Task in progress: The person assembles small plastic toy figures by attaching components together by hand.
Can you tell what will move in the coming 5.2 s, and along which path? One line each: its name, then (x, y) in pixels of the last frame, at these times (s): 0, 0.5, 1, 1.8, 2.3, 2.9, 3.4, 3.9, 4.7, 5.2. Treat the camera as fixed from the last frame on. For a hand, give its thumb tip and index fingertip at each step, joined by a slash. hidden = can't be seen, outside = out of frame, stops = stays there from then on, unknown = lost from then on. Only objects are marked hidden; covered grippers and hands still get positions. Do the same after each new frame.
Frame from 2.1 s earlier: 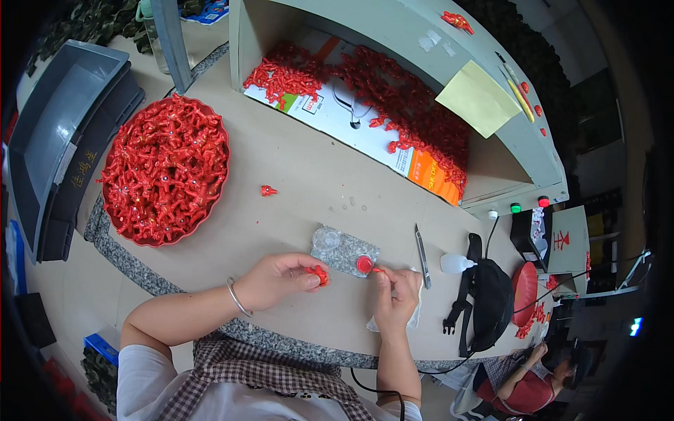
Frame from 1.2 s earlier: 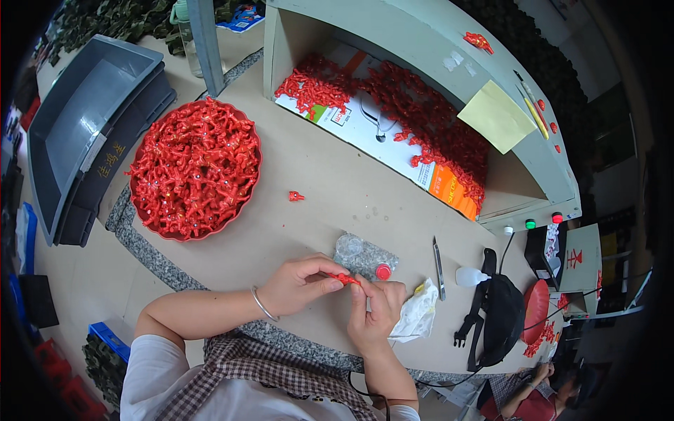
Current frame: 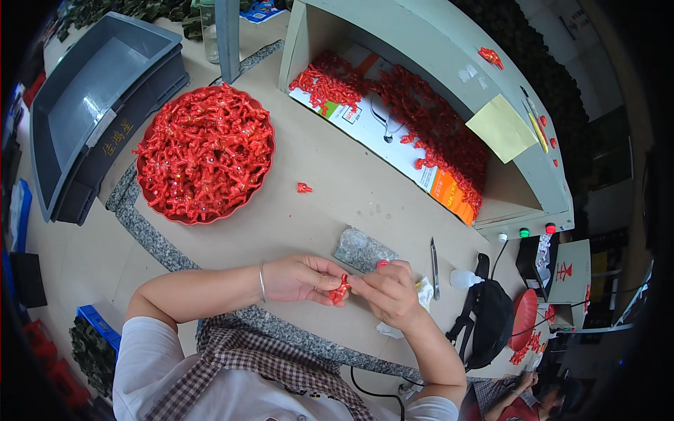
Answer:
red plastic toy figure body: (339, 292) (345, 276) (343, 273) (340, 263) (339, 268) (340, 268) (343, 279) stops
small red toy limb: hidden (360, 276) (348, 307) (357, 306) (392, 271) (387, 270) (381, 284) (353, 290) (355, 294) (351, 289)
left hand: (337, 278)/(351, 281) (341, 278)/(353, 270) (339, 274)/(351, 267) (337, 263)/(347, 255) (335, 265)/(344, 260) (336, 268)/(346, 261) (339, 274)/(353, 269) (340, 283)/(353, 276) stops
right hand: (362, 290)/(353, 279) (363, 281)/(359, 269) (377, 274)/(376, 267) (360, 308)/(364, 302) (399, 271)/(401, 271) (393, 265)/(395, 267) (387, 285)/(389, 280) (357, 295)/(361, 290) (351, 298)/(361, 292) (347, 291)/(356, 288)

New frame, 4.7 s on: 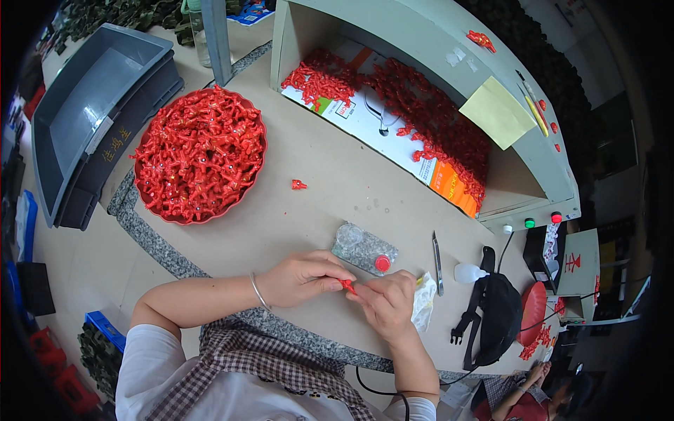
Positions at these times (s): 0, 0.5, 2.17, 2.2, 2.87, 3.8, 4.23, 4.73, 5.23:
red plastic toy figure body: (347, 284) (344, 280) (343, 274) (343, 274) (342, 267) (336, 245) (335, 244) (322, 226) hidden
small red toy limb: (352, 290) (348, 286) (347, 280) (347, 279) (348, 276) hidden hidden hidden hidden
left hand: (338, 287)/(350, 279) (335, 282)/(348, 275) (333, 278)/(347, 269) (333, 277)/(347, 269) (335, 276)/(352, 258) (331, 251)/(347, 237) (329, 248)/(346, 234) (313, 233)/(326, 218) (188, 141)/(194, 123)
right hand: (350, 295)/(359, 288) (346, 288)/(354, 284) (342, 283)/(353, 276) (342, 283)/(353, 276) (342, 281)/(354, 275) (401, 312)/(407, 305) (413, 273)/(417, 269) stops

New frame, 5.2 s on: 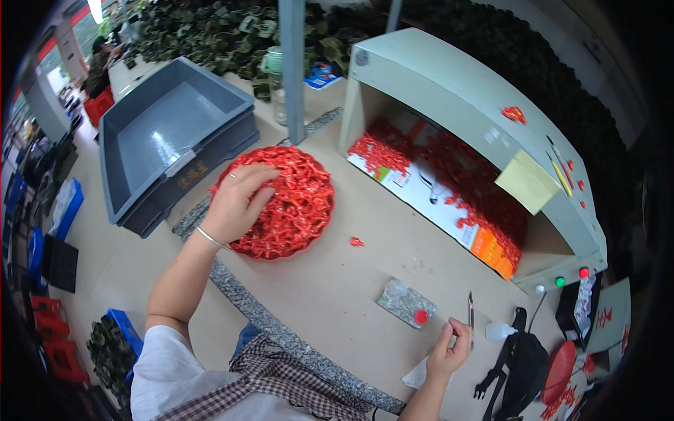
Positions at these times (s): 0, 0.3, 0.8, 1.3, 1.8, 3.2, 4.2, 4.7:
red plastic toy figure body: hidden hidden hidden hidden hidden (374, 312) (376, 332) (378, 318)
small red toy limb: hidden hidden hidden hidden hidden (487, 283) (390, 330) (432, 333)
left hand: (272, 190)/(278, 176) (377, 189)/(375, 184) (399, 172)/(398, 173) (458, 201)/(451, 196) (459, 222)/(452, 212) (375, 302)/(383, 307) (381, 325)/(384, 330) (378, 307)/(386, 311)

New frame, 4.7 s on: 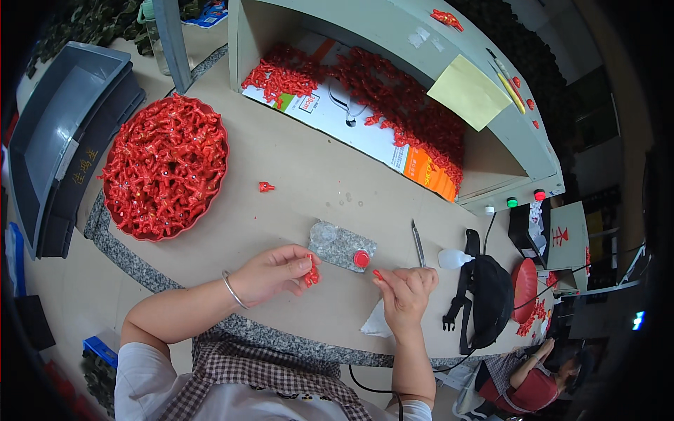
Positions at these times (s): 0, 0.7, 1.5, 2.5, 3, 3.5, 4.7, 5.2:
red plastic toy figure body: (311, 272) (313, 273) (315, 269) (319, 275) (317, 277) (318, 278) (320, 278) (278, 240)
small red toy limb: (378, 275) (365, 269) (371, 270) (329, 282) (327, 282) hidden (331, 279) hidden
left hand: (306, 260)/(318, 261) (309, 266)/(320, 264) (311, 271)/(321, 258) (313, 283)/(321, 269) (313, 282)/(319, 269) (313, 285)/(321, 274) (312, 280)/(329, 262) (263, 235)/(285, 221)
right hand: (377, 280)/(383, 274) (370, 275)/(372, 265) (365, 279)/(370, 268) (321, 287)/(329, 276) (320, 286)/(327, 278) unknown

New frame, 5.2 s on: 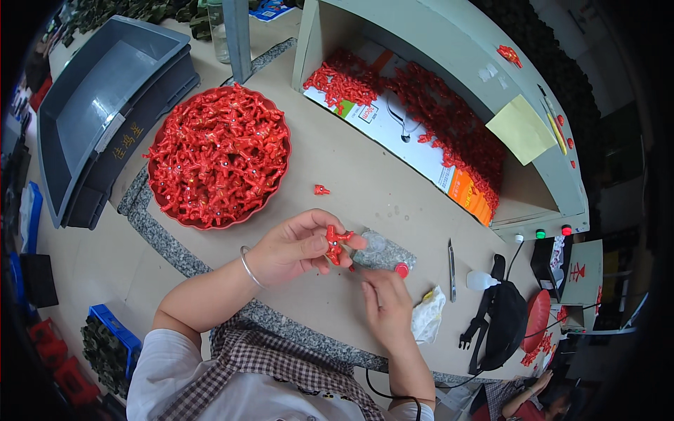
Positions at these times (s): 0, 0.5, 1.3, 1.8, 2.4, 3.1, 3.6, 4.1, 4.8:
red plastic toy figure body: (334, 244) (347, 249) (356, 279) (347, 277) (348, 277) (350, 277) (354, 279) stops
small red toy limb: (351, 267) (358, 275) (369, 288) (406, 288) (404, 277) (404, 273) (406, 273) (368, 291) (363, 286)
left hand: (321, 237)/(343, 227) (342, 250)/(358, 236) (356, 287)/(364, 282) (354, 288)/(360, 284) (354, 286)/(359, 282) (352, 285)/(361, 281) (352, 280)/(366, 272) stops
right hand: (364, 285)/(367, 272) (348, 284)/(346, 264) (364, 291)/(371, 285) (402, 293)/(407, 292) (411, 270)/(406, 285) (410, 268)/(405, 283) (415, 268)/(410, 283) (371, 299)/(379, 292) (368, 293)/(374, 290)

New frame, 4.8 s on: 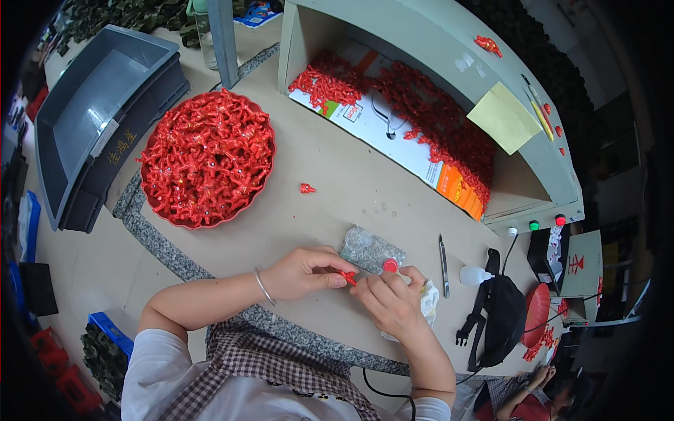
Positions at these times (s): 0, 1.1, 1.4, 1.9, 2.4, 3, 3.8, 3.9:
red plastic toy figure body: (348, 277) (331, 264) (332, 261) (331, 259) (331, 259) (332, 257) (339, 274) (340, 274)
left hand: (342, 282)/(355, 270) (328, 268)/(336, 258) (322, 261)/(329, 252) (322, 257)/(329, 248) (321, 259)/(326, 248) (322, 258)/(326, 248) (330, 278)/(344, 268) (331, 278)/(345, 269)
right hand: (358, 290)/(363, 287) (351, 285)/(347, 280) (350, 281)/(346, 279) (349, 279)/(347, 278) (348, 280)/(346, 279) (346, 278)/(346, 280) (346, 285)/(353, 283) (346, 286)/(355, 283)

